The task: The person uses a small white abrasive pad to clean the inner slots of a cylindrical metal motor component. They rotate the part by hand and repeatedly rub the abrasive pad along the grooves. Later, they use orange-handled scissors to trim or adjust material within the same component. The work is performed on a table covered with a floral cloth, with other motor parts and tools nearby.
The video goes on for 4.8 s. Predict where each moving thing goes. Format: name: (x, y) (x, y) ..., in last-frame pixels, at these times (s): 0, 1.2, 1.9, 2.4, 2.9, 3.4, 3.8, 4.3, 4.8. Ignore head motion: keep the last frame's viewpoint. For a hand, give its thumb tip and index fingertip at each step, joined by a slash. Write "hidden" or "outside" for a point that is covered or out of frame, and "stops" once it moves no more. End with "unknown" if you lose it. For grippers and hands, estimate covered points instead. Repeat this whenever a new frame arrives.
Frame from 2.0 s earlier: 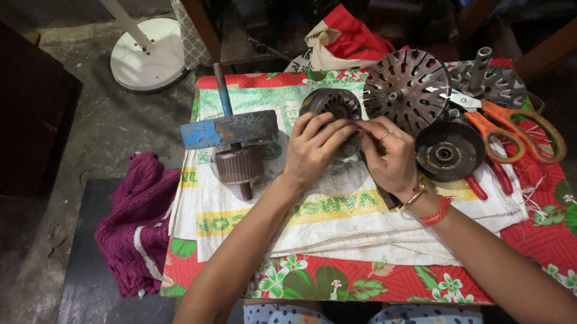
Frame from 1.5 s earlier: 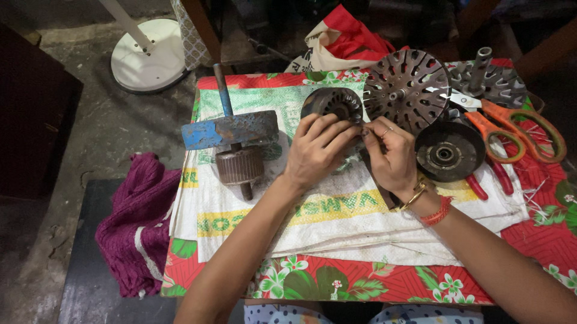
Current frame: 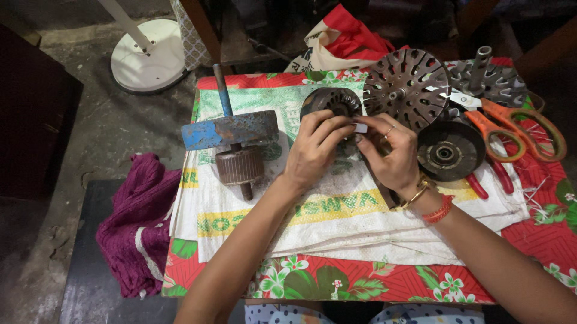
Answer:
small white strip: (361, 129) (355, 128) (353, 127) (348, 136) (346, 136) (353, 134) (356, 132) (351, 131) (342, 141)
left hand: (335, 145)/(350, 125) (332, 142)/(348, 125) (339, 138)/(351, 118) (329, 115)/(312, 81) (347, 153)/(346, 120) (343, 140)/(346, 130) (336, 140)/(344, 130) (341, 138)/(346, 128) (326, 114)/(301, 76)
right hand: (361, 136)/(357, 118) (360, 132)/(357, 118) (364, 130)/(362, 122) (357, 139)/(357, 132) (358, 137)/(356, 130) (358, 135)/(359, 128) (354, 139)/(355, 124) (359, 134)/(357, 124) (348, 144)/(349, 137)

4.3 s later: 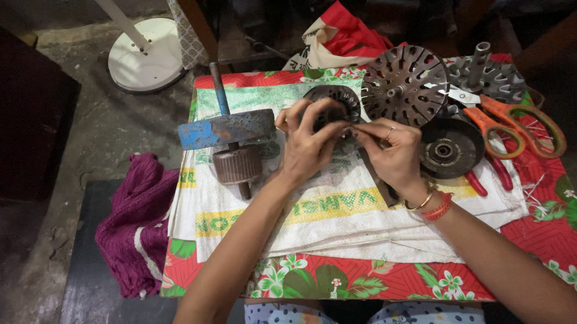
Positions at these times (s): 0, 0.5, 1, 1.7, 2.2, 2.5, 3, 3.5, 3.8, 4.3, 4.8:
small white strip: (350, 128) (341, 138) (341, 141) (343, 144) (339, 138) (340, 140) (338, 143) (342, 139) (343, 138) (339, 139) (338, 140)
left hand: (340, 135)/(345, 125) (324, 112)/(300, 73) (326, 115)/(304, 80) (321, 115)/(304, 82) stops
right hand: (358, 131)/(356, 121) (347, 141)/(348, 134) (345, 145)/(346, 139) (339, 150)/(348, 143) (347, 145)/(348, 138) (342, 147)/(342, 136) (345, 148)/(347, 143) (344, 143)/(345, 133) (345, 142)/(345, 127) (346, 142)/(347, 135) (343, 143)/(345, 137)

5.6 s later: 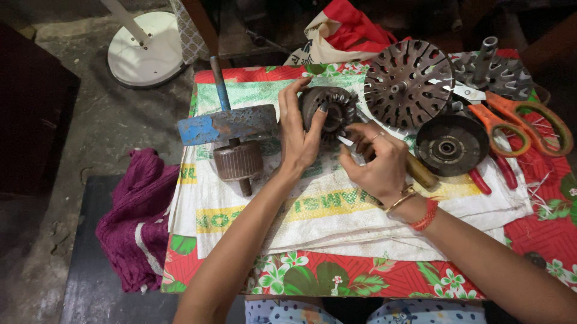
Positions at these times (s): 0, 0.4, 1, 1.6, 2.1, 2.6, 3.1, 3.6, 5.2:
left hand: (322, 111)/(304, 79) (322, 112)/(304, 79) (321, 111)/(304, 80) (321, 111)/(304, 78) (323, 111)/(312, 84) (326, 113)/(315, 84) (321, 111)/(312, 84) (323, 108)/(314, 86) (320, 114)/(313, 88)
right hand: (344, 146)/(349, 131) (347, 141)/(346, 136) (347, 145)/(341, 138) (349, 144)/(347, 134) (348, 142)/(347, 135) (346, 141)/(347, 135) (371, 137)/(374, 118) (372, 121)/(377, 117) unknown

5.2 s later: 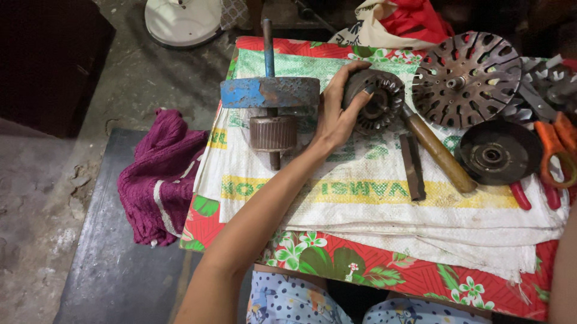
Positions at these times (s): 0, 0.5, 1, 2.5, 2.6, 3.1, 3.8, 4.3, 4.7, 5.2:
small dark slotted motor stator: (374, 100) (374, 98) (374, 100) (390, 95) (386, 98) (379, 99) stops
small white strip: hidden hidden hidden (391, 127) (386, 129) (384, 136) (381, 128) stops
left hand: (368, 95)/(365, 67) (368, 95)/(365, 66) (369, 96)/(366, 67) (389, 113)/(384, 79) (384, 103)/(378, 64) (367, 92)/(373, 63) (367, 91)/(373, 65) (371, 93)/(376, 67) (369, 91)/(374, 67) (362, 86)/(370, 68)

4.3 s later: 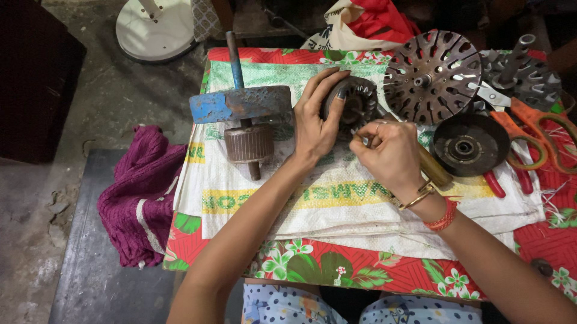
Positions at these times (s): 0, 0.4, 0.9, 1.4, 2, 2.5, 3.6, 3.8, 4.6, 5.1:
left hand: (342, 98)/(344, 72) (339, 96)/(342, 73) (332, 92)/(339, 74) (336, 95)/(343, 77) (331, 91)/(339, 75) stops

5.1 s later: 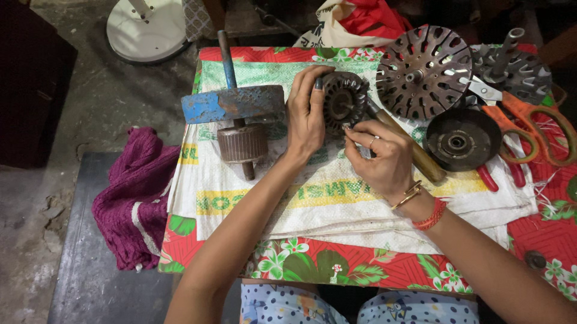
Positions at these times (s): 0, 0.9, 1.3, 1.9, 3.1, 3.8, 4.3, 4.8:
left hand: (319, 85)/(328, 69) (319, 85)/(329, 71) (319, 87)/(328, 72) (324, 88)/(329, 71) (334, 89)/(332, 69) (328, 95)/(331, 69) (332, 91)/(329, 68) (326, 90)/(332, 73)

